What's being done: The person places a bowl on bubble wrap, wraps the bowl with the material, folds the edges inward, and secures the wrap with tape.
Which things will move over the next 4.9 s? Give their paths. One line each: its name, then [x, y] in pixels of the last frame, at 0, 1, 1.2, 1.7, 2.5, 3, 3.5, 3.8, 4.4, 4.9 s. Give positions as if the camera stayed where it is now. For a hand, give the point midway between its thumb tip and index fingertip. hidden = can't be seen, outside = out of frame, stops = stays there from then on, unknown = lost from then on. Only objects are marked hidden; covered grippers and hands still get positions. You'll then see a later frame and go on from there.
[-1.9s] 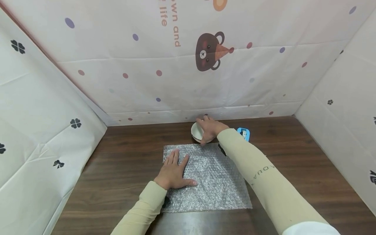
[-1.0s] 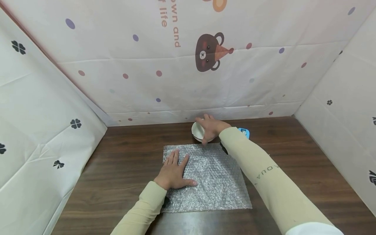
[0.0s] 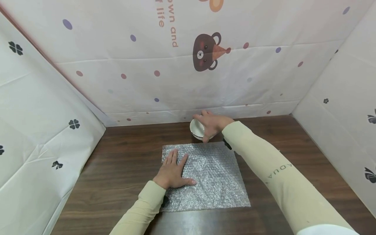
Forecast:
white ceramic bowl: [203, 129] [203, 127] [204, 127] [205, 127] [208, 128] [209, 130] [209, 132] [209, 132] [209, 133] [210, 136]
right hand: [199, 130] [200, 129] [200, 129] [201, 128] [204, 130] [206, 133] [206, 134] [206, 135] [206, 136] [207, 139]

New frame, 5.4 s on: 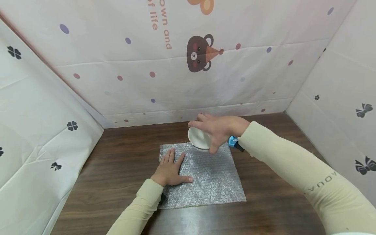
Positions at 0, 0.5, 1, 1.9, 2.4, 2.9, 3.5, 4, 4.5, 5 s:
white ceramic bowl: [202, 137] [203, 140] [203, 142] [203, 147] [203, 149] [203, 151] [203, 153] [202, 156] [203, 158] [202, 160]
right hand: [199, 140] [200, 143] [200, 145] [201, 149] [201, 151] [201, 153] [201, 156] [200, 159] [199, 162] [199, 163]

